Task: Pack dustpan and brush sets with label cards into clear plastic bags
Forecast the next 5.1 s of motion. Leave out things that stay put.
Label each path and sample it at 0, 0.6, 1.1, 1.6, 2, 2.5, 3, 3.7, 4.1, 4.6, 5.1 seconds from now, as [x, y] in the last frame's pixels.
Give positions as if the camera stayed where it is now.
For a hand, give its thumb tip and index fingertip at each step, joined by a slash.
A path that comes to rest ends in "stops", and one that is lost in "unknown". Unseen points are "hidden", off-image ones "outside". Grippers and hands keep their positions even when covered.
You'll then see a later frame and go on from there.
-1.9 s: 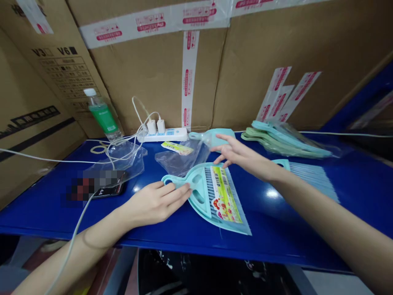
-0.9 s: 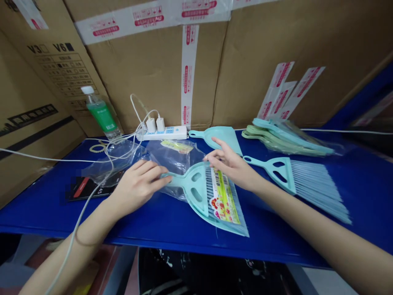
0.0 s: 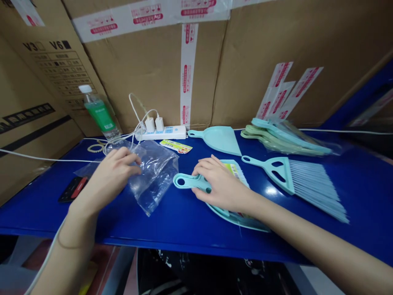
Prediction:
light blue dustpan and brush set: [223, 195] [233, 192] [228, 192] [228, 192] [228, 192] [227, 192] [222, 188] [220, 189] [220, 189] [215, 191] [209, 181]
clear plastic bag: [152, 175] [164, 178] [159, 179] [160, 178] [160, 178] [159, 177] [164, 172] [162, 175] stops
yellow printed label card: [237, 180] [256, 192] [260, 201] [254, 192] [245, 191] [242, 178] [237, 178] [236, 189] [236, 190] [233, 191] [224, 183]
left hand: [135, 166]/[139, 178] [148, 183]/[161, 184] [174, 195]/[176, 181] [174, 192]/[178, 179] [175, 193]/[177, 178] [165, 194]/[172, 184] [169, 187]/[176, 178] [172, 188]/[185, 179] [172, 189]/[184, 183] [170, 190]/[182, 175] [169, 189]/[180, 172]
right hand: [194, 190]/[191, 184] [202, 176]/[203, 173] [207, 184]/[197, 168] [242, 195]/[222, 159] [221, 185]/[210, 159] [199, 187]/[188, 174] [192, 184]/[181, 176] [232, 157]/[228, 155] [228, 157]/[225, 162] [225, 158]/[225, 166] [227, 154]/[226, 160]

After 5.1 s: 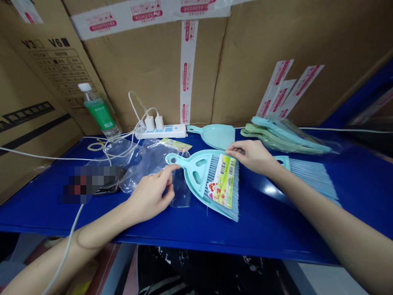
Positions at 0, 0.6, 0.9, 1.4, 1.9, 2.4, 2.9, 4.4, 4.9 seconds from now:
light blue dustpan and brush set: [208, 179] [199, 185] [196, 181] [196, 184] [198, 186] [198, 187] [194, 192] [201, 182] [198, 179]
clear plastic bag: [158, 172] [162, 175] [163, 175] [164, 180] [166, 182] [171, 184] [175, 189] [185, 185] [184, 183]
yellow printed label card: [222, 181] [214, 188] [209, 185] [209, 188] [212, 189] [212, 191] [208, 196] [219, 182] [215, 179]
left hand: [168, 187]/[179, 170] [174, 189]/[184, 173] [177, 190]/[187, 175] [174, 182]/[182, 174] [139, 169]/[142, 172] [151, 168]/[152, 173] [151, 171]/[148, 177] [161, 168]/[157, 169] [157, 168]/[155, 169]
right hand: [226, 153]/[225, 159] [220, 158]/[220, 164] [218, 158]/[217, 164] [215, 158]/[215, 164] [216, 159]/[216, 166] [214, 160]/[213, 166] [210, 163]/[209, 168] [220, 148]/[204, 155] [218, 155]/[207, 152]

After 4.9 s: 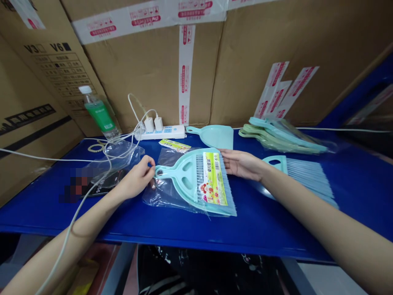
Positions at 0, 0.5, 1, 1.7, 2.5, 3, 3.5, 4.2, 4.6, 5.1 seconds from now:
clear plastic bag: [183, 183] [184, 182] [194, 184] [202, 187] [203, 190] [204, 191] [204, 194] [199, 190] stops
yellow printed label card: [213, 179] [213, 175] [211, 178] [206, 181] [206, 183] [207, 184] [203, 185] [198, 183] stops
left hand: [156, 168]/[154, 169] [157, 170]/[154, 170] [154, 168]/[154, 169] [153, 164]/[152, 168] [158, 166]/[156, 163] [178, 205]/[183, 196] [167, 187]/[176, 194] [160, 174]/[166, 181] [161, 175]/[166, 179] [164, 176]/[166, 179]
right hand: [216, 155]/[206, 152] [214, 167]/[203, 149] [217, 172]/[206, 154] [222, 171]/[213, 161] [223, 163]/[218, 163] [227, 163]/[225, 167] [231, 170]/[223, 167] [232, 175]/[232, 176] [234, 180]/[235, 181] [224, 180]/[229, 185]

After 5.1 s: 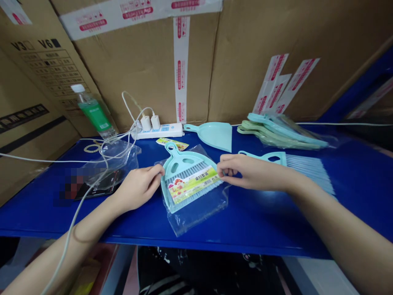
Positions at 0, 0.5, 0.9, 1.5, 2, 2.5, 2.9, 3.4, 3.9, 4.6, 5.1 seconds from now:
left hand: [160, 176]/[162, 179] [161, 177]/[162, 178] [166, 179]/[169, 178] [171, 190]/[175, 179] [170, 192]/[173, 190] [170, 192]/[173, 192] [171, 191]/[174, 192] [172, 191]/[176, 194] [173, 191]/[176, 189] stops
right hand: [222, 179]/[227, 183] [210, 169]/[204, 160] [217, 176]/[215, 162] [220, 188]/[220, 171] [220, 191]/[225, 184] [216, 197]/[222, 195] [218, 191]/[221, 196] [217, 190]/[214, 196] [213, 191]/[214, 197] [207, 190]/[202, 196] [200, 193]/[195, 196]

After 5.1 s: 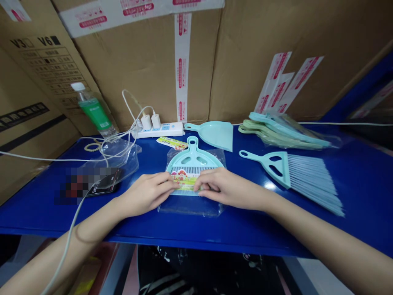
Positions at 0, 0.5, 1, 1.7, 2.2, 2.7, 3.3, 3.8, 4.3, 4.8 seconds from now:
left hand: [172, 189]/[178, 189] [174, 191]/[176, 194] [175, 194]/[176, 197] [174, 195]/[176, 197] [174, 193]/[177, 194] [174, 193]/[174, 198] [174, 192]/[173, 197] [176, 203]/[172, 199] [158, 212]/[174, 198] [171, 195]/[172, 195]
right hand: [200, 193]/[195, 196] [199, 194]/[191, 199] [201, 196]/[191, 199] [203, 193]/[193, 198] [206, 198]/[193, 198] [207, 198]/[195, 200] [214, 197]/[207, 203] [220, 209]/[212, 202] [225, 210]/[216, 203] [227, 203]/[228, 209]

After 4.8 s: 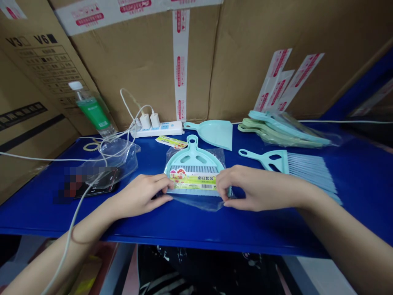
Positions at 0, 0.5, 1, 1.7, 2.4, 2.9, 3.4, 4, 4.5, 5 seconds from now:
left hand: [170, 195]/[172, 194] [172, 188]/[173, 193] [175, 187]/[173, 194] [175, 187]/[174, 195] [174, 188]/[166, 196] [170, 182]/[169, 181] [166, 179]/[179, 183] [170, 184]/[188, 186] [170, 183]/[188, 187] [173, 184]/[188, 185]
right hand: [227, 202]/[228, 208] [228, 193]/[231, 198] [215, 199]/[219, 199] [213, 191]/[221, 198] [216, 182]/[209, 182] [217, 183]/[211, 180] [224, 183]/[211, 180] [214, 187]/[222, 189] [220, 185]/[232, 189] [201, 190]/[194, 192]

